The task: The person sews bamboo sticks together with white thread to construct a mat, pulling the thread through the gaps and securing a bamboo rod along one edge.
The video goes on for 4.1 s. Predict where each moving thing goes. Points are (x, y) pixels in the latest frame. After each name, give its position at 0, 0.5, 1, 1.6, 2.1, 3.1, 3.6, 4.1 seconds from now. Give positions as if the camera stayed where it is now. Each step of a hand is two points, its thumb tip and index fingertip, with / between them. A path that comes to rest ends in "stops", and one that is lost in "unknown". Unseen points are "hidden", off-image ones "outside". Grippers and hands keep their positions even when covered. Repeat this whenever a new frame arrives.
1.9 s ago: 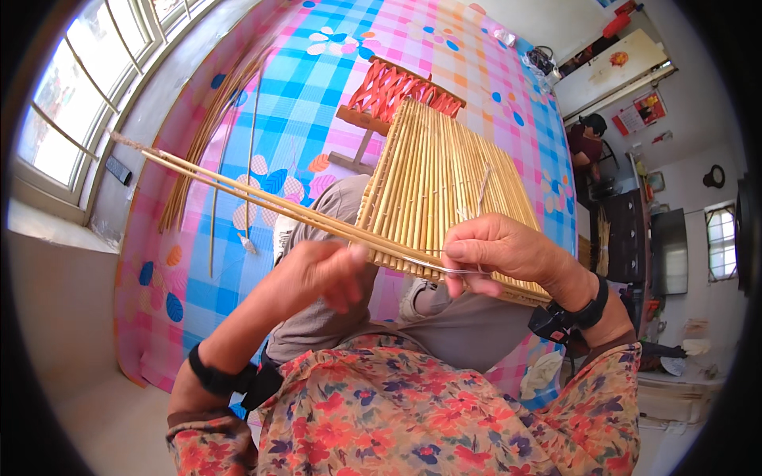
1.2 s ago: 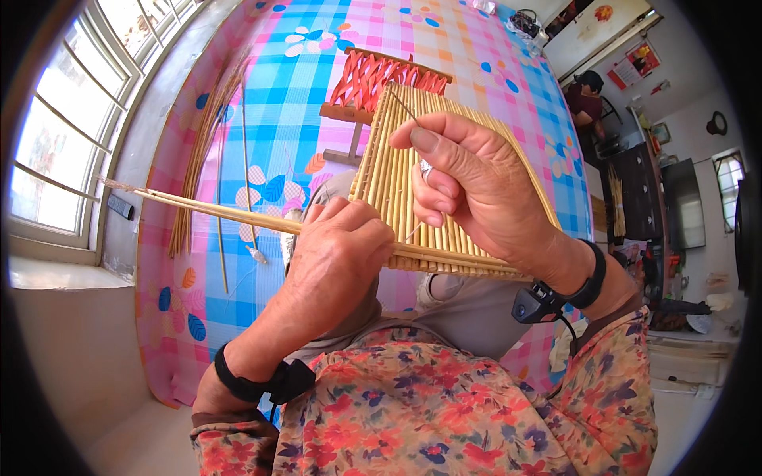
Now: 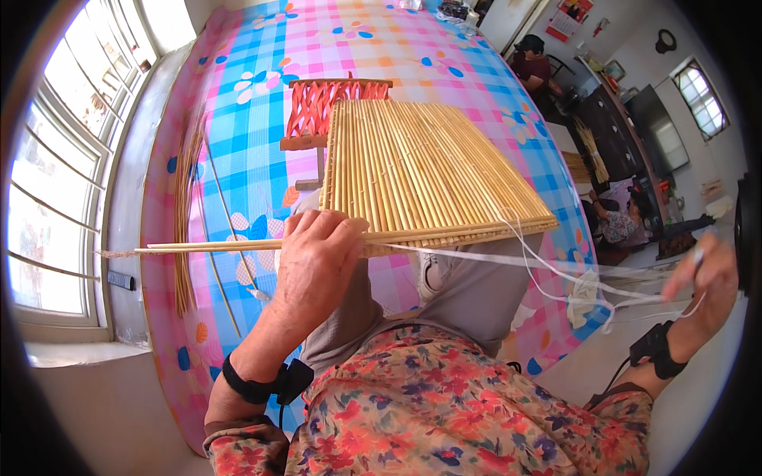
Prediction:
pair of long bamboo rods: (339, 239) (360, 231) (360, 231) (360, 231) (339, 232) (357, 238) stops
metal sewing needle: hidden hidden hidden hidden (387, 266) (379, 252) stops
white thread: (560, 271) (575, 293) (593, 320) (510, 246) (378, 311) stops
left hand: (355, 247)/(360, 231) (379, 321)/(390, 312) (562, 327)/(600, 206) (310, 362)/(317, 359) (303, 250)/(299, 231) (348, 248)/(347, 237) stops

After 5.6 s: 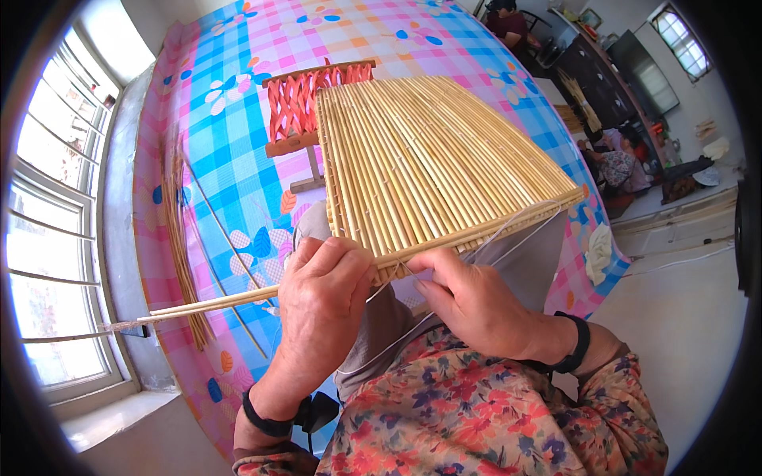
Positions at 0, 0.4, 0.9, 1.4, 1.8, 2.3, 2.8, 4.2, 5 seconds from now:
pair of long bamboo rods: (373, 264) (373, 266) (364, 261) (356, 265) (361, 271) (359, 276) (359, 278) (349, 283) (358, 287)
white thread: (405, 333) (402, 334) (417, 323) (422, 164) (410, 231) (401, 243) (396, 236) (399, 245) (427, 130)
left hand: (367, 272)/(367, 263) (368, 276)/(368, 268) (362, 274)/(361, 268) (359, 273)/(358, 273) (362, 280)/(357, 275) (362, 281)/(358, 275) (363, 284)/(356, 275) (368, 297)/(362, 288) (363, 296)/(357, 287)
right hand: (424, 289)/(419, 266) (411, 272)/(415, 259) (393, 230)/(404, 221) outside (417, 171)/(408, 172) (414, 233)/(397, 220) (409, 227)/(407, 220) (420, 201)/(422, 198) (401, 269)/(400, 261)

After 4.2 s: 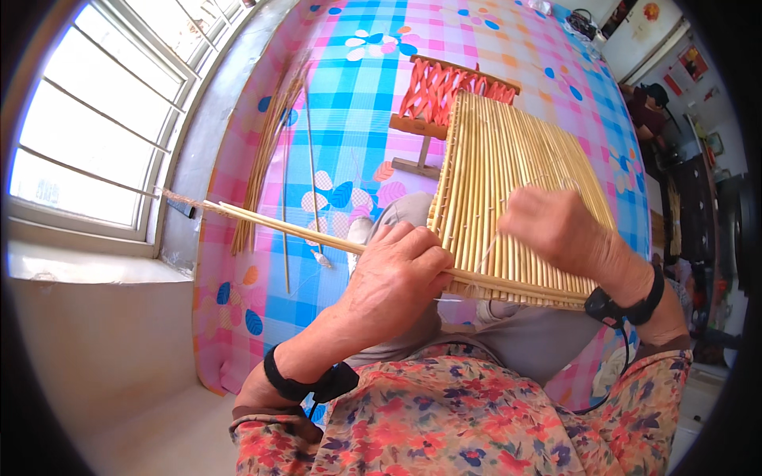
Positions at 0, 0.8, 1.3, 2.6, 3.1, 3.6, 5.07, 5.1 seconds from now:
bamboo stick mat: (518, 190) (532, 191) (527, 197) (532, 197) (535, 197) (539, 196) stops
pair of long bamboo rods: (417, 263) (440, 266) (438, 266) (443, 261) (444, 265) (450, 268) (464, 266) (465, 266)
white thread: (489, 248) (556, 168) (490, 229) (525, 223) (505, 246) (535, 190) (545, 184) (545, 184)
left hand: (443, 278)/(445, 267) (442, 274)/(442, 263) (441, 272)/(445, 261) (426, 277)/(443, 253) (426, 281)/(437, 256) (432, 285)/(440, 262) (417, 280)/(431, 251) (417, 279)/(431, 250)
right hand: (522, 221)/(526, 219) (484, 267)/(486, 260) (504, 208)/(504, 209) (556, 205)/(552, 208) (529, 252)/(528, 246) (509, 271)/(504, 257) (532, 246)/(525, 227) (542, 253)/(537, 233)

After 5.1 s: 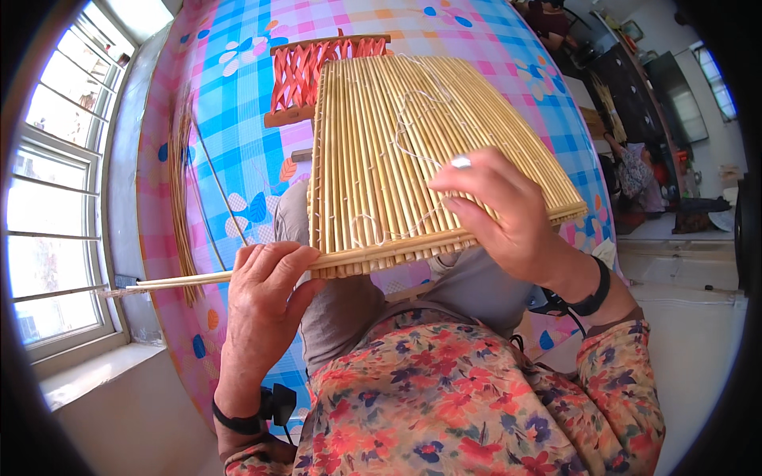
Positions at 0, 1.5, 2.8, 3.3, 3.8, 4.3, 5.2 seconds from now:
bamboo stick mat: (425, 152) (428, 141) (434, 144) (428, 155) (422, 156) (436, 130) (436, 130)
pair of long bamboo rods: (360, 256) (347, 253) (364, 258) (362, 271) (355, 265) (375, 238) (375, 238)
white thread: (407, 143) (407, 143) (407, 143) (412, 148) (419, 154) (438, 192) (429, 228)
left hand: (317, 285)/(314, 256) (336, 271)/(324, 260) (357, 275)/(350, 257) (355, 288)/(348, 272) (357, 290)/(344, 263) (385, 272)/(377, 205) (414, 192)/(403, 197)
right hand: (433, 218)/(419, 198) (373, 260)/(369, 243) (408, 209)/(399, 190) (457, 105)/(456, 101) (434, 117)/(435, 116) (460, 240)/(451, 229) (450, 217)/(412, 166)

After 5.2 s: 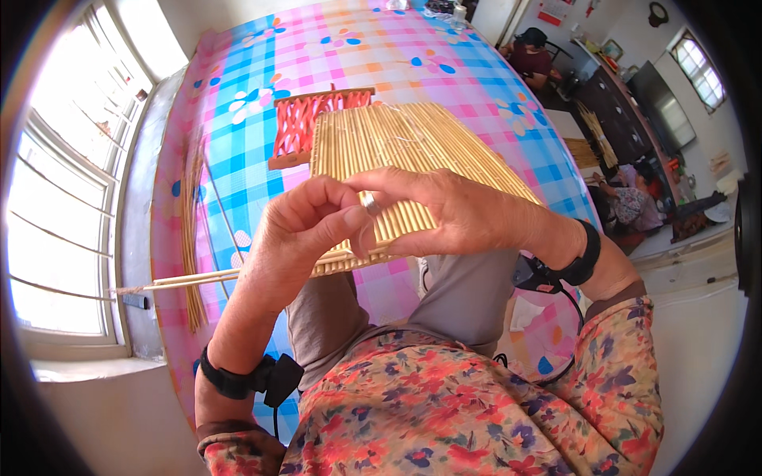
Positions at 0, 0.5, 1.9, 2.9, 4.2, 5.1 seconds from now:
bamboo stick mat: (405, 164) (405, 164) (405, 164) (405, 164) (405, 164) (393, 181)
pair of long bamboo rods: (339, 253) (339, 253) (339, 253) (339, 253) (339, 253) (314, 267)
metal sewing needle: hidden hidden hidden hidden (408, 262) (365, 261)
white thread: (367, 232) (472, 135) (492, 189) (399, 261) (392, 324) (360, 324)
left hand: (359, 208)/(355, 215) (341, 265)/(342, 270) (477, 301)/(477, 249) (174, 348)/(183, 352) (396, 279)/(399, 279) (307, 286)/(297, 259)
right hand: (397, 232)/(361, 191) (532, 190)/(530, 185) (517, 276)/(522, 266) (612, 154)/(610, 158) (459, 244)/(444, 191) (387, 246)/(387, 241)

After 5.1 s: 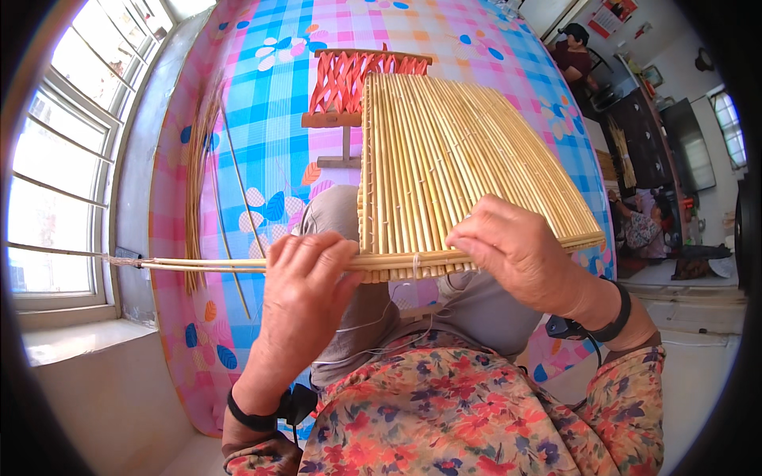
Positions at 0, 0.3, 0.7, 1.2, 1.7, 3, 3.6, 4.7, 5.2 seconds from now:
bamboo stick mat: (458, 167) (460, 172) (458, 177) (458, 173) (460, 175) (451, 200) (449, 203) (475, 169) (468, 168)
pair of long bamboo rods: (375, 261) (379, 272) (383, 284) (386, 283) (392, 284) (398, 300) (399, 301) (400, 261) (394, 262)
metal sewing needle: (433, 260) (416, 255) (401, 278) (401, 276) (400, 274) (430, 288) (431, 292) hidden hidden
white thread: (411, 327) (418, 313) (417, 310) (419, 311) (421, 313) (423, 301) (423, 300) hidden (427, 360)
left hand: (353, 276)/(349, 244) (373, 301)/(371, 265) (371, 305)/(368, 277) (380, 307)/(377, 275) (389, 308)/(391, 276) (375, 324)/(389, 306) (375, 322)/(390, 306) (387, 277)/(391, 259) (393, 279)/(396, 259)
right hand: (465, 248)/(464, 241) (431, 267)/(431, 257) (425, 283)/(424, 267) unknown

